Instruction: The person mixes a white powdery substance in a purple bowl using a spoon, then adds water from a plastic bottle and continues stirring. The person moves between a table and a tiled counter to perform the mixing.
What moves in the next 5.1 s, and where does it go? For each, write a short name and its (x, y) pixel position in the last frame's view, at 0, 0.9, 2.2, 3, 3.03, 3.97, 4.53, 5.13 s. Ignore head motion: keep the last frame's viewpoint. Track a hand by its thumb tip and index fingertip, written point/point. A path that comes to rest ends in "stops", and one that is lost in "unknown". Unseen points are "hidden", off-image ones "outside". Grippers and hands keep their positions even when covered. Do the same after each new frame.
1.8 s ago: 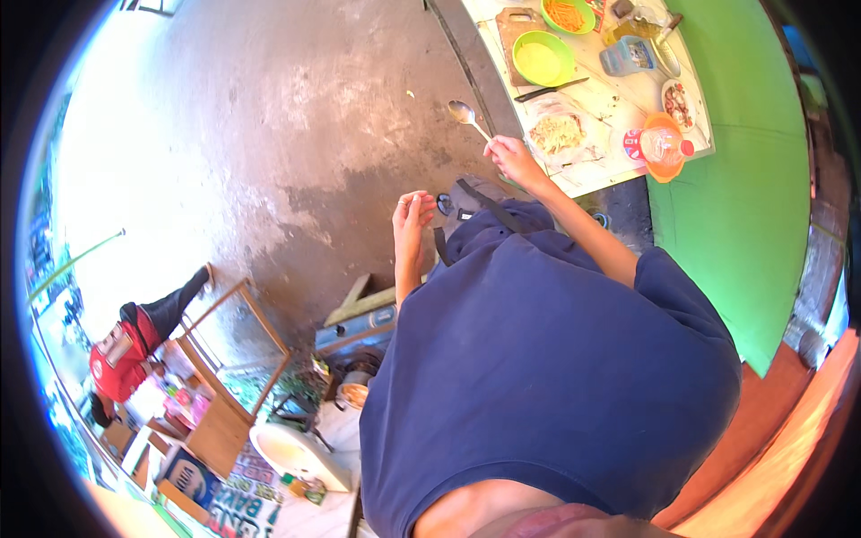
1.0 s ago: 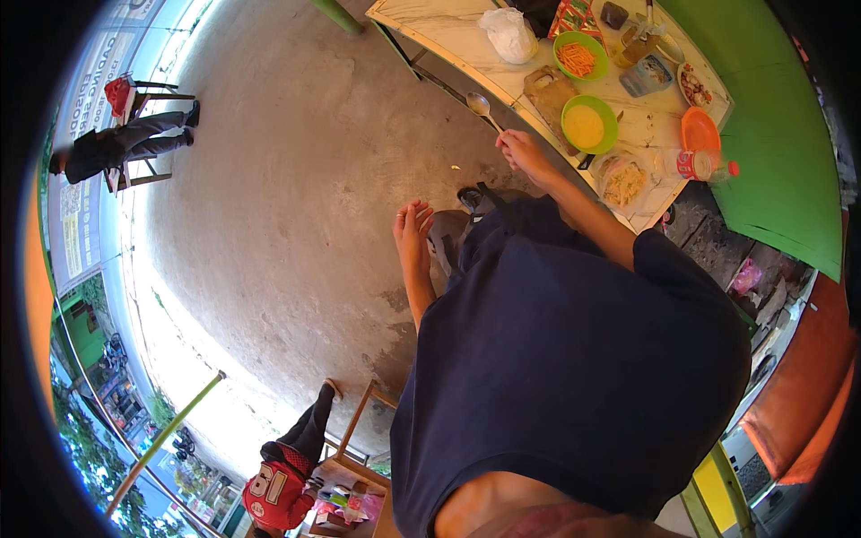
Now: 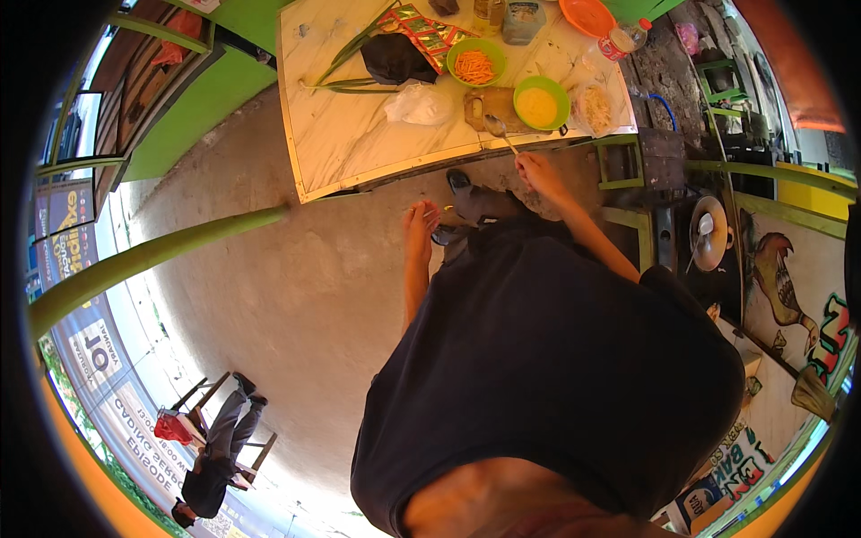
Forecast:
metal spoon: (506, 139) (498, 120) (497, 105) stops
clear plastic bag of shredded food: (593, 108) (593, 108) (593, 108) (593, 108) (593, 108) (582, 110) (612, 91) (624, 80)
left hand: (420, 200)/(428, 200) (414, 159)/(422, 161) (455, 190)/(456, 194) (572, 120)/(566, 112) (574, 113)/(566, 104) (556, 96)/(553, 87) (590, 66)/(585, 58) (598, 57)/(592, 48)
right hand: (519, 157)/(519, 169) (486, 139)/(489, 144) (549, 227)/(544, 227) (614, 141)/(609, 137) (615, 134)/(609, 130) (608, 106)/(607, 107) (639, 84)/(638, 86) (645, 80)/(642, 81)

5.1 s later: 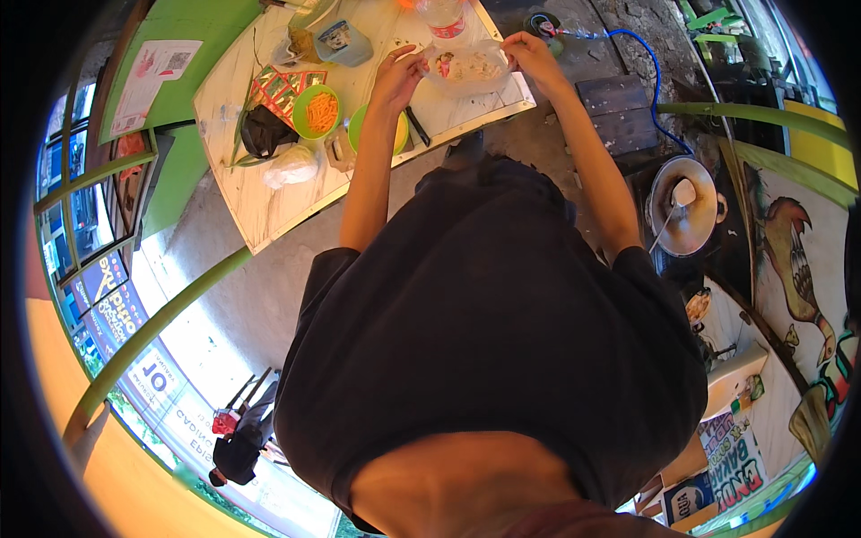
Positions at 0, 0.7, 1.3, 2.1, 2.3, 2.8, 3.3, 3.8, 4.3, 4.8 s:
clear plastic bag of shredded food: (467, 67) (467, 79) (461, 79) (470, 82) (502, 70) (579, 86) (538, 73) (406, 112) (320, 214) (242, 249)
left hand: (417, 57)/(415, 46) (428, 87)/(421, 70) (458, 104)/(449, 62) (473, 86)/(472, 66) (478, 73)/(480, 57) (580, 103)/(580, 94) (544, 88)/(540, 80) (420, 117)/(402, 107) (332, 234)/(311, 228) (303, 251)/(297, 245)
right hand: (500, 51)/(500, 53) (504, 70)/(501, 62) (470, 83)/(474, 66) (492, 75)/(491, 62) (543, 44)/(540, 33) (596, 88)/(595, 81) (561, 69)/(559, 67) (406, 94)/(405, 92) (279, 216)/(279, 216) (211, 244)/(211, 243)

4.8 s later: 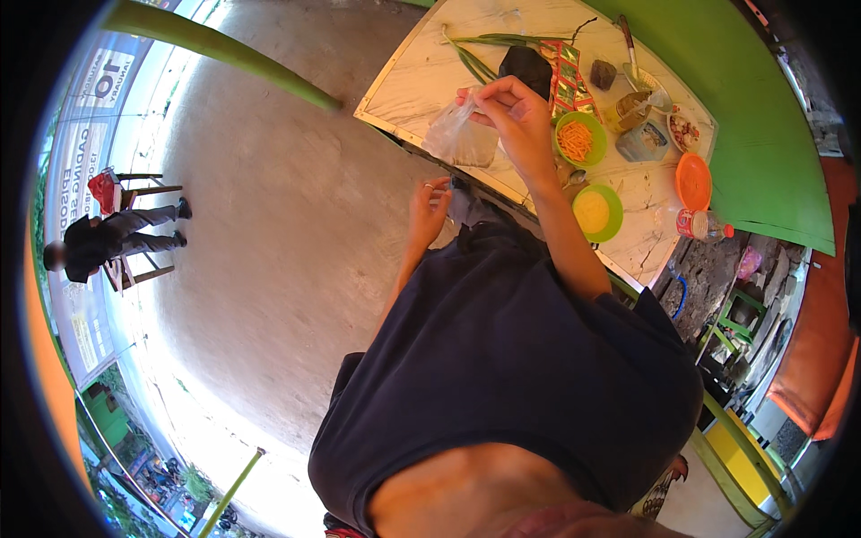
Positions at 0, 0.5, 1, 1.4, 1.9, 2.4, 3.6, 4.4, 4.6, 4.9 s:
metal spoon: (570, 180) (570, 180) (570, 180) (570, 180) (556, 181) (555, 184) (733, 341) (764, 310) (773, 324) (774, 337)
clear plastic bag of shredded food: (460, 134) (417, 75) (434, 70) (434, 70) (434, 70) (434, 70) (434, 70) hidden hidden hidden
left hand: (451, 193)/(448, 179) (400, 154)/(402, 149) (398, 147)/(403, 144) (453, 195)/(453, 198) (536, 197)/(527, 192) (531, 190)/(529, 196) (700, 331)/(694, 334) (742, 298)/(737, 300) (755, 312)/(750, 315) (764, 316)/(759, 319)
right hand: (481, 98)/(482, 97) (432, 60)/(430, 59) (431, 91)/(435, 87) (479, 221)/(475, 222) (532, 303)/(529, 299) (589, 345)/(584, 339) (711, 340)/(708, 339) (746, 314)/(744, 313) (755, 331)/(754, 328) (753, 341)/(753, 339)

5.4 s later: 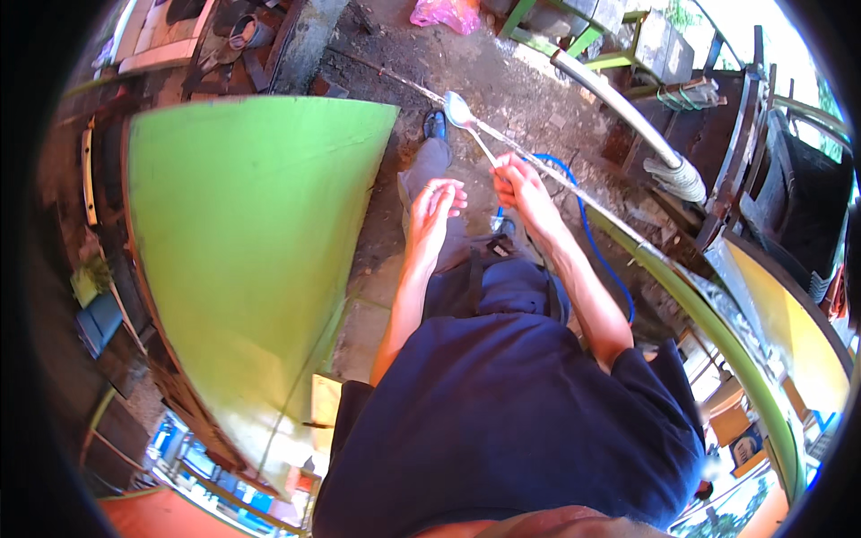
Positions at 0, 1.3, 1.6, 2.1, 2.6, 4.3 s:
metal spoon: (475, 134) outside hidden hidden hidden (81, 121)
left hand: (450, 183)/(460, 182) outside outside outside unknown
right hand: (500, 167)/(495, 170) outside outside unknown

